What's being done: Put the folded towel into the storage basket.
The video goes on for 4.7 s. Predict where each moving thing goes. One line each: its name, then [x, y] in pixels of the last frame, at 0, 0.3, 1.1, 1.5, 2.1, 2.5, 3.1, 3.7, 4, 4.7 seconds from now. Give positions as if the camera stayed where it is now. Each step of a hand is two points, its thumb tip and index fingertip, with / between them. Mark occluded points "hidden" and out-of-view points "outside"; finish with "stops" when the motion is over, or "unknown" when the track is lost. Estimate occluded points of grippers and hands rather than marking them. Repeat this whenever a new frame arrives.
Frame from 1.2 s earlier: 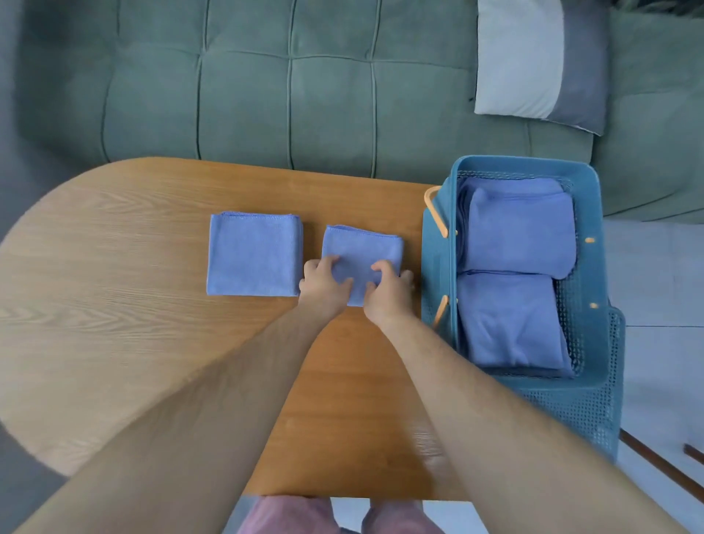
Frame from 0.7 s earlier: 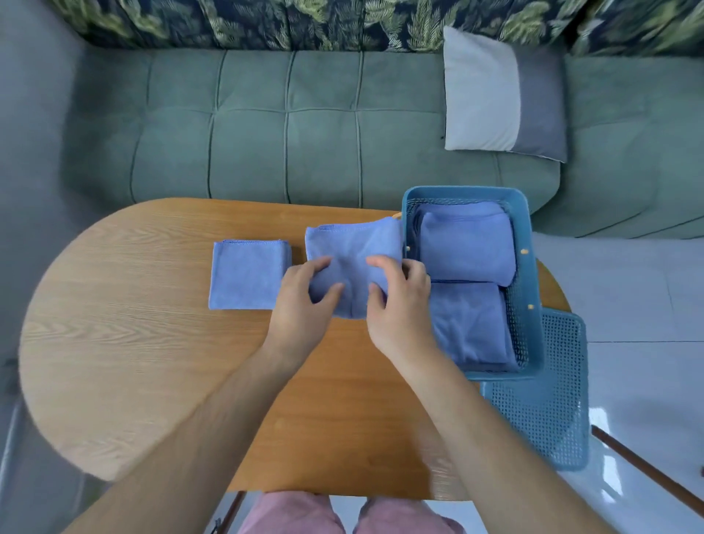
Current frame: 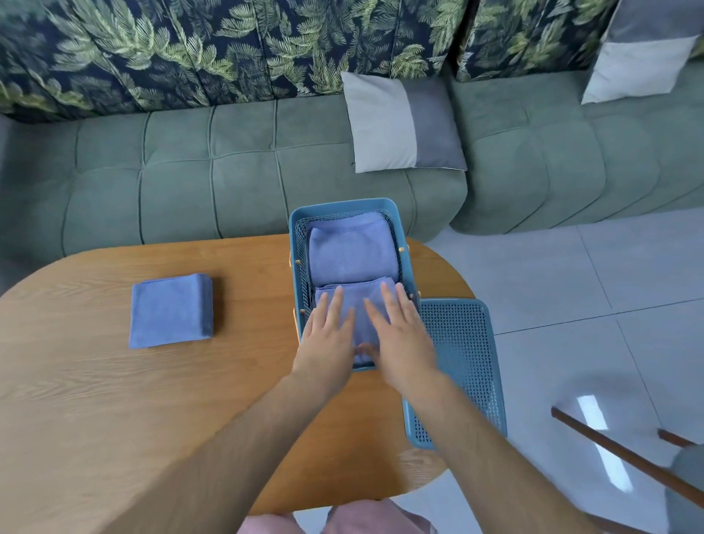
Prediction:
folded blue towel: [171, 310] [171, 310] [171, 310] [170, 307] [165, 319] [299, 254] [346, 245] stops
left hand: [354, 346]/[347, 305] [348, 346]/[349, 296] [168, 328]/[161, 303] [148, 333]/[148, 313] [143, 336]/[140, 321] [284, 273]/[278, 254] [345, 246]/[337, 223] [342, 255]/[331, 232] [351, 254]/[341, 236] [459, 393]/[441, 353]
right hand: [366, 350]/[373, 304] [359, 338]/[361, 296] [190, 318]/[187, 290] [178, 329]/[188, 306] [188, 331]/[188, 311] [325, 268]/[323, 245] [354, 248]/[358, 219] [350, 256]/[354, 231] [365, 254]/[363, 242] [480, 392]/[493, 370]

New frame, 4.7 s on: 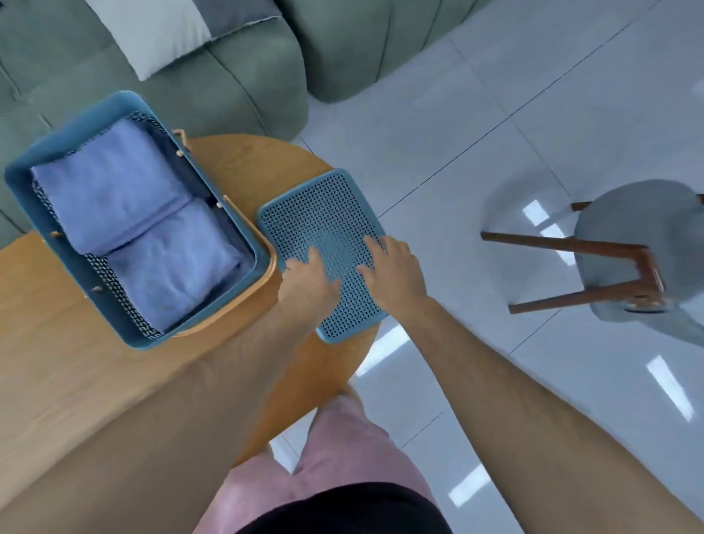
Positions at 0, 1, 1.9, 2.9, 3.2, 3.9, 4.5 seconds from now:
blue perforated basket lid: [327, 251] [358, 175] [147, 222] [165, 225] [166, 225] [149, 225] [145, 228]
left hand: [339, 278]/[309, 246] [325, 216]/[278, 180] [117, 284]/[65, 265] [21, 186]/[29, 194] [20, 184]/[27, 191] [81, 267]/[39, 255] [145, 331]/[140, 347]
right hand: [362, 264]/[370, 235] [405, 215]/[438, 180] [211, 237]/[224, 175] [140, 108]/[163, 132] [145, 109]/[166, 119] [207, 201]/[216, 191] [246, 256]/[258, 266]

